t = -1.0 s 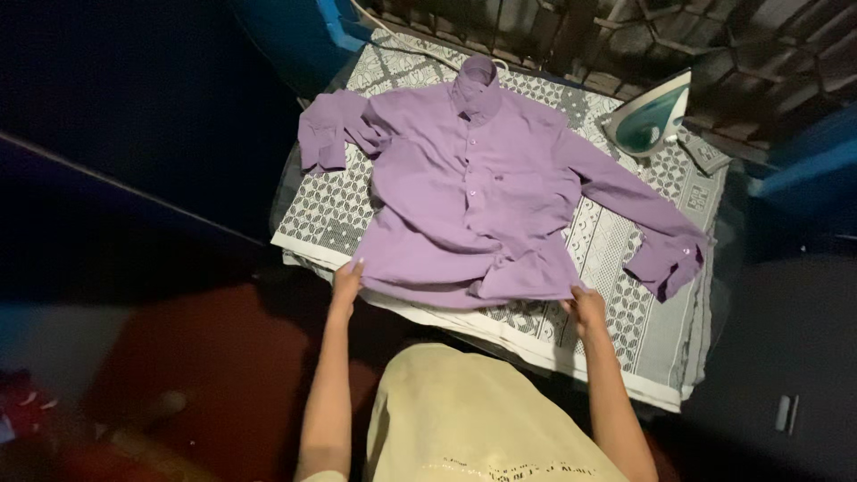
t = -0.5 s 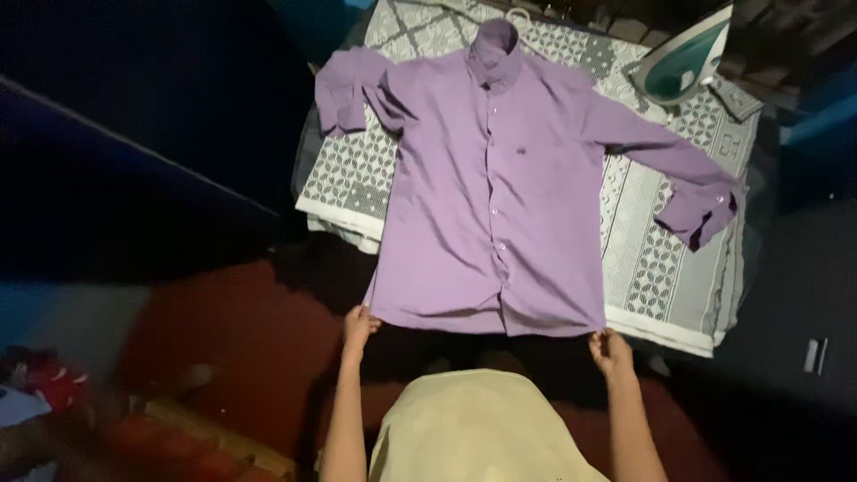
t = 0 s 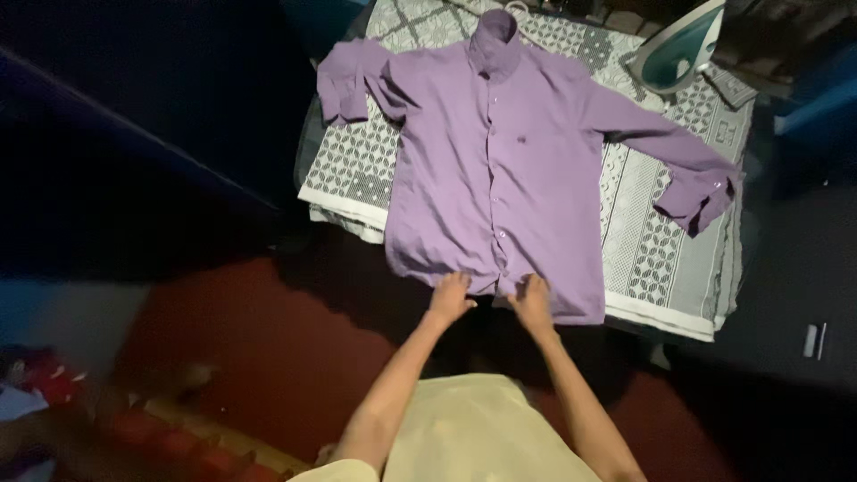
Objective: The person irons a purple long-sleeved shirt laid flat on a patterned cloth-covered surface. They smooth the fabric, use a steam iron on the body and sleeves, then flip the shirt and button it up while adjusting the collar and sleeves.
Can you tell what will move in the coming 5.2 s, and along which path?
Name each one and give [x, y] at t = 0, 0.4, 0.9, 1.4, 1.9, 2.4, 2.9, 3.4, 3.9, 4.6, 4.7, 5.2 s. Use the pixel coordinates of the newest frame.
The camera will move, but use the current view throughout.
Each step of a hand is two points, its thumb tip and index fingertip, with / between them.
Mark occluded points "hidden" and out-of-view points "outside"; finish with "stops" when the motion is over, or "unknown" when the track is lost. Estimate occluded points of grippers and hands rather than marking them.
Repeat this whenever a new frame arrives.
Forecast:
purple long-sleeved shirt: [493, 177] [483, 183] [482, 183] [480, 185] [474, 202] [464, 190] [465, 161] [471, 165] [469, 170] [466, 152] [466, 137] [465, 112]
left hand: [475, 303]/[467, 280] [470, 295]/[471, 293] [431, 251]/[421, 253] [399, 211]/[381, 220] [348, 230]/[343, 237] [380, 90]/[386, 79] [312, 86]/[309, 81] [407, 72]/[399, 53] [389, 66]/[380, 79] [410, 31]/[404, 37] [403, 18]/[395, 27] [447, 1]/outside
right hand: [505, 292]/[524, 278] [488, 287]/[498, 285] [498, 276]/[504, 276] [570, 234]/[582, 239] [589, 261]/[598, 266] [512, 113]/[533, 76] [558, 86]/[569, 88] [555, 94]/[565, 78] [566, 80]/[569, 93] [536, 49]/[536, 48] [542, 30]/[542, 27] [502, 23]/[506, 7]

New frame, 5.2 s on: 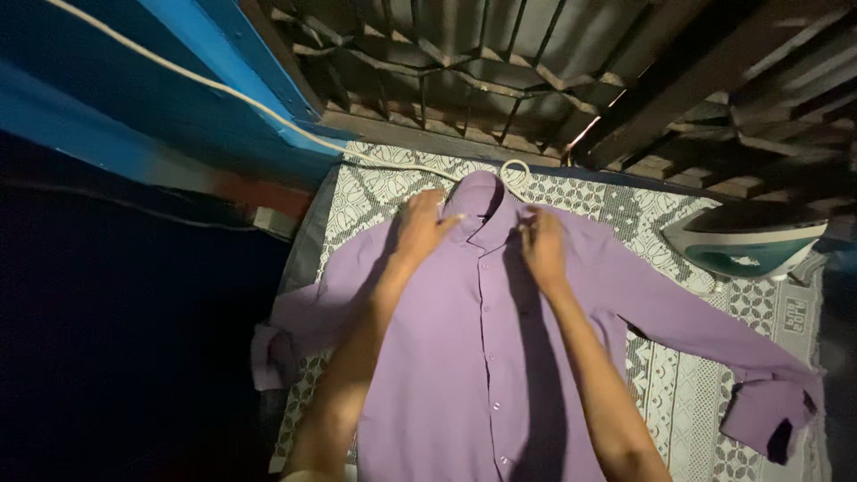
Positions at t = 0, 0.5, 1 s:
left hand: [459, 220]/[442, 195] [462, 200]/[464, 192] [472, 224]/[457, 204]
right hand: [524, 232]/[526, 212] [511, 202]/[512, 188] [516, 232]/[532, 214]

